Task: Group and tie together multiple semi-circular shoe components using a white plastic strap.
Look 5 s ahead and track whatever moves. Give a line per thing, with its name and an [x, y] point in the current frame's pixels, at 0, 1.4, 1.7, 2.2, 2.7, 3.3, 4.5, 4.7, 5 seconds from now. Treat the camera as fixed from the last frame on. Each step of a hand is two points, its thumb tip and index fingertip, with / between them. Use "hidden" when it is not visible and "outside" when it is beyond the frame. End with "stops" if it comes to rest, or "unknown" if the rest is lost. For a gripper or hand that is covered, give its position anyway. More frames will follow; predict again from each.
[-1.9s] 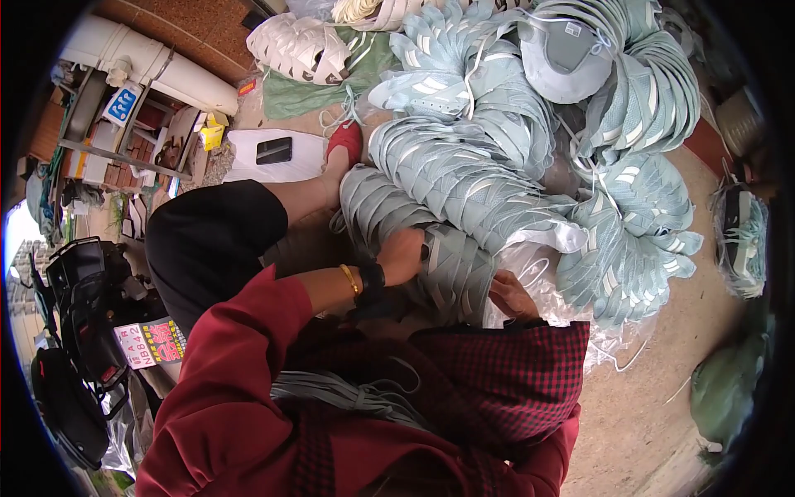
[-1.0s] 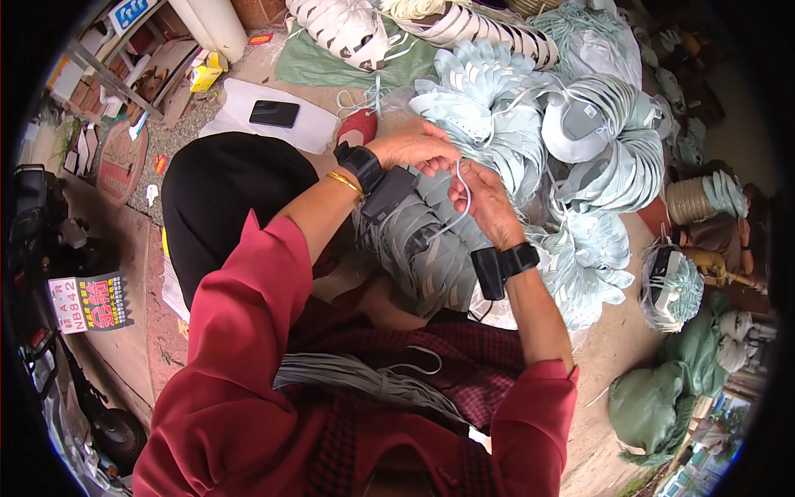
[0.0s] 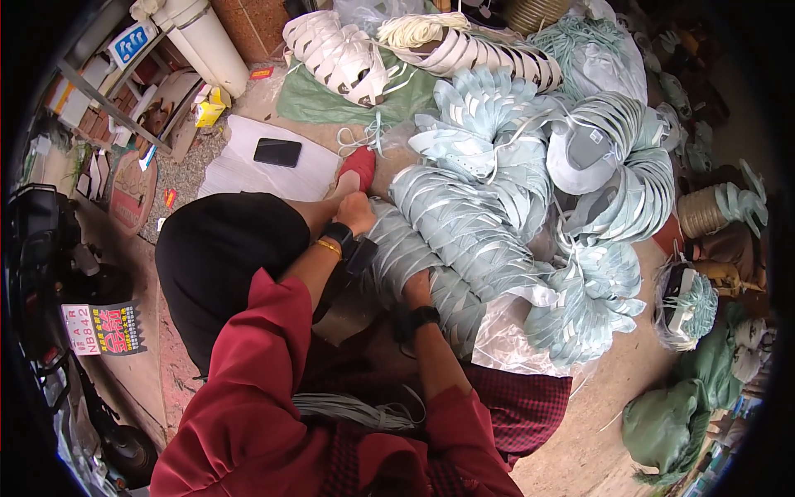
stack of grey-blue shoe uppers: [416, 265] [403, 265] [394, 262] [399, 265] [402, 258] [404, 263] [403, 275] stops
white strap: hidden hidden hidden hidden hidden hidden [419, 138] [417, 146] [409, 154]
left hand: [368, 209]/[365, 208] [353, 243]/[352, 240] [339, 246]/[339, 241] [351, 240]/[360, 234] [351, 216]/[353, 210] [360, 201]/[358, 198] [403, 138]/[403, 136] [406, 148]/[406, 147] [399, 155]/[399, 156]
right hand: [397, 273]/[397, 261] [411, 263]/[404, 252] [401, 260]/[396, 250] [402, 254]/[398, 246] [404, 247]/[402, 237] [399, 248]/[399, 239] [478, 249]/[479, 244] [475, 246]/[483, 239] [467, 238]/[478, 239]

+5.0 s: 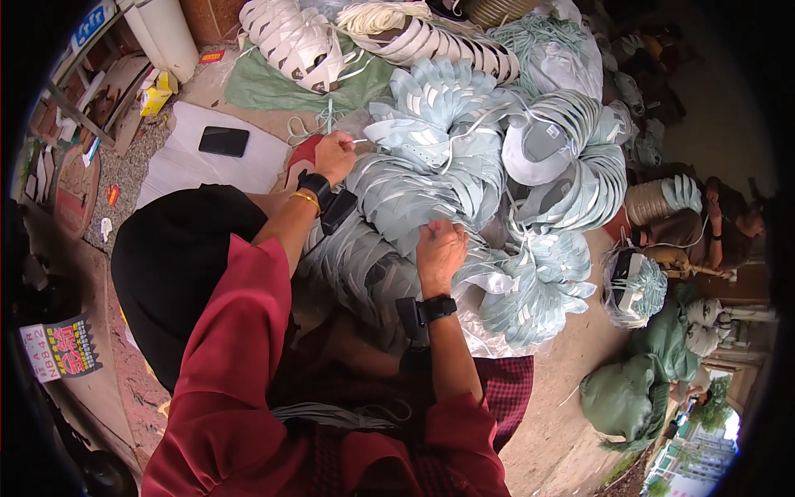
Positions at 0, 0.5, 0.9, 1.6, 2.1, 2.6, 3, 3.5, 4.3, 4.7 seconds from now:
stack of light blue shoe uppers: [416, 211] [410, 205] [414, 211] [410, 223] [402, 224] [417, 225] [399, 215] [430, 221] [428, 229] [415, 221]
white strap: [360, 142] [356, 152] [357, 154] hidden hidden hidden hidden [435, 207] [410, 205] [397, 203]
left hand: [350, 143]/[350, 143] [349, 153]/[349, 153] [348, 167]/[352, 161] [328, 181]/[336, 178] [331, 179]/[334, 179] [355, 154]/[351, 153] [374, 192]/[354, 159] [415, 198]/[414, 174] [394, 219]/[394, 217] [385, 217]/[383, 213]
right hand: [421, 228]/[433, 228] [402, 218]/[403, 215] [396, 186]/[385, 178] [384, 200]/[374, 193] [352, 215]/[356, 201] [364, 193]/[365, 181] [346, 183]/[347, 181] [456, 216]/[452, 211] [429, 269]/[439, 262] unknown

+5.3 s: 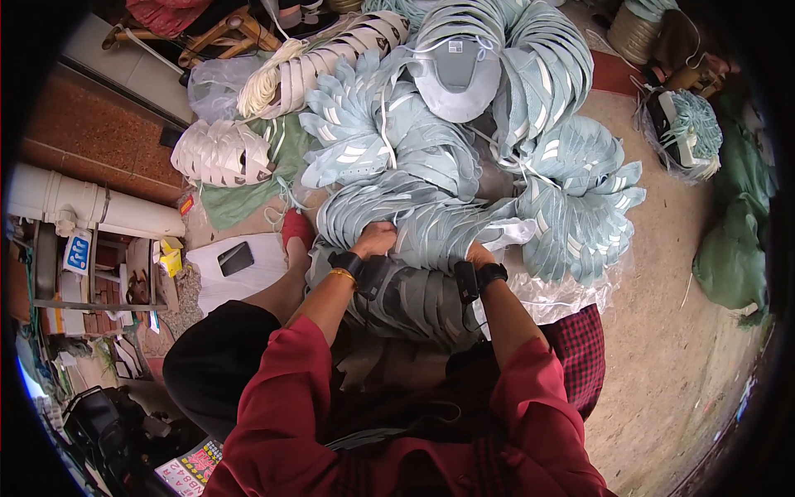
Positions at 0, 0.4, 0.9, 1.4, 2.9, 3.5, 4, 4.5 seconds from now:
stack of light blue shoe uppers: [416, 224] [423, 227] [422, 231] [421, 234] [387, 225] [413, 217] [418, 226] [418, 226]
white strap: [394, 224] hidden hidden hidden [450, 223] [494, 240] hidden hidden
left hand: [396, 237]/[397, 239] [401, 240]/[401, 244] [399, 243]/[400, 246] [393, 251]/[397, 252] [461, 230]/[430, 190] [454, 238]/[433, 195] [367, 247]/[349, 239] [412, 249]/[404, 247]

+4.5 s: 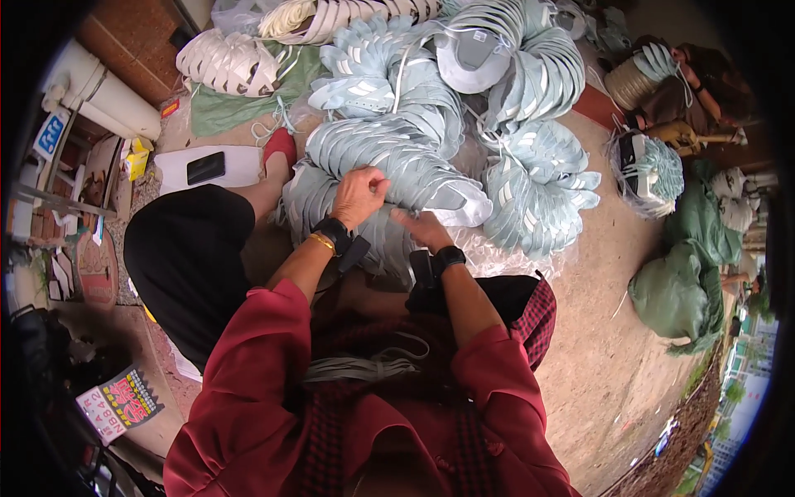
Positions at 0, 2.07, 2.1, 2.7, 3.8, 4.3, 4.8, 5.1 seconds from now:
stack of light blue shoe uppers: [395, 164] [395, 164] [395, 164] [395, 164] [398, 145] [384, 146] [387, 155] [382, 155]
white strap: hidden [448, 193] [446, 192] [461, 218] [373, 156] [444, 146] [418, 184] [421, 184]
left hand: [382, 184]/[375, 180] [446, 207]/[440, 212] [444, 207]/[438, 212] [437, 203]/[443, 203] [349, 96]/[343, 105] [464, 120]/[443, 138] [399, 200]/[396, 199] [400, 185]/[399, 186]
right hand: [399, 210]/[408, 232] [455, 209]/[452, 202] [451, 211]/[447, 202] [438, 213]/[431, 201] [445, 182]/[452, 199] [418, 172]/[414, 177] [430, 175]/[427, 187] [414, 203]/[420, 200]

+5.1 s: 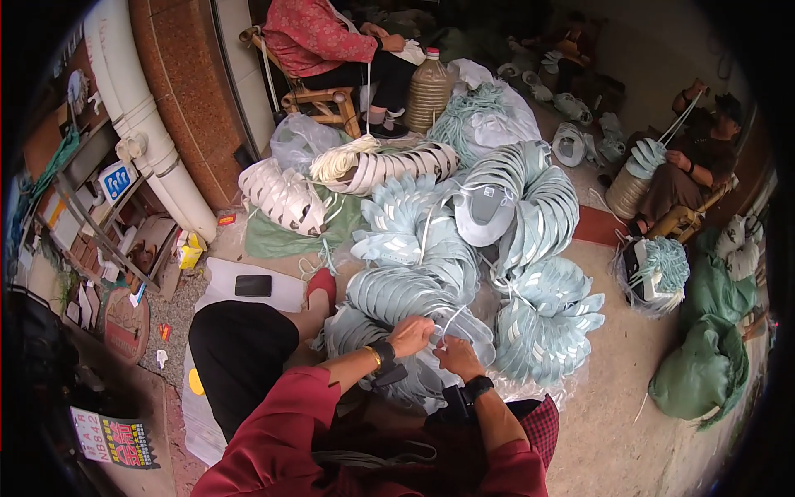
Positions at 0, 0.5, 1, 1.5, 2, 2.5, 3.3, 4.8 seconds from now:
stack of grey-blue shoe uppers: [385, 363] [385, 363] [385, 363] [385, 363] [385, 363] [385, 363] [391, 366] [184, 382]
stack of light blue shoe uppers: [412, 302] [415, 305] [415, 305] [415, 305] [415, 305] [415, 305] [419, 304] [218, 366]
white strap: [445, 328] [439, 339] [468, 338] [461, 329] [431, 332] [424, 335] [406, 335] hidden
left hand: [426, 329]/[425, 329] [424, 345]/[425, 341] [428, 342]/[426, 342] [423, 337]/[427, 335] [422, 341]/[421, 339] [421, 326]/[412, 337] [356, 317]/[360, 315] [219, 407]/[212, 411]
right hand: [438, 344]/[443, 341] [444, 337]/[441, 342] [504, 316]/[504, 316] [433, 331]/[435, 330] [433, 336]/[431, 336] [444, 329]/[439, 327] [420, 339]/[427, 348] [232, 236]/[232, 232]

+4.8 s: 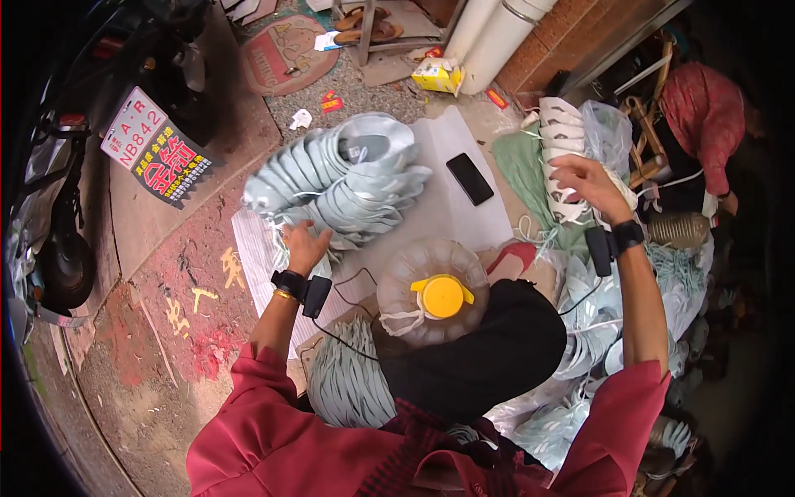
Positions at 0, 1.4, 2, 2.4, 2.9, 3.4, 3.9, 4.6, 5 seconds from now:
stack of light blue shoe uppers: [366, 201] hidden hidden [399, 190] [399, 190] [399, 190] [399, 190] [399, 190] hidden
large plastic jug with yellow cap: [432, 292] [432, 292] [432, 292] [432, 292] [439, 301] [468, 333] [478, 377] [513, 378] [515, 376]
left hand: [323, 232]/[307, 224] [207, 106]/[233, 97] [323, 236]/[330, 215] [296, 265]/[306, 248] [445, 326]/[413, 257] [452, 373]/[469, 297] [460, 411]/[501, 373] [525, 388]/[533, 354] [501, 404]/[536, 361]
right hand: [561, 178]/[553, 166] outside [549, 446]/[548, 441] [503, 326]/[501, 299] [424, 237]/[408, 234] [482, 291]/[470, 272] [508, 370]/[511, 346] [545, 373]/[527, 352] [539, 373]/[525, 357]

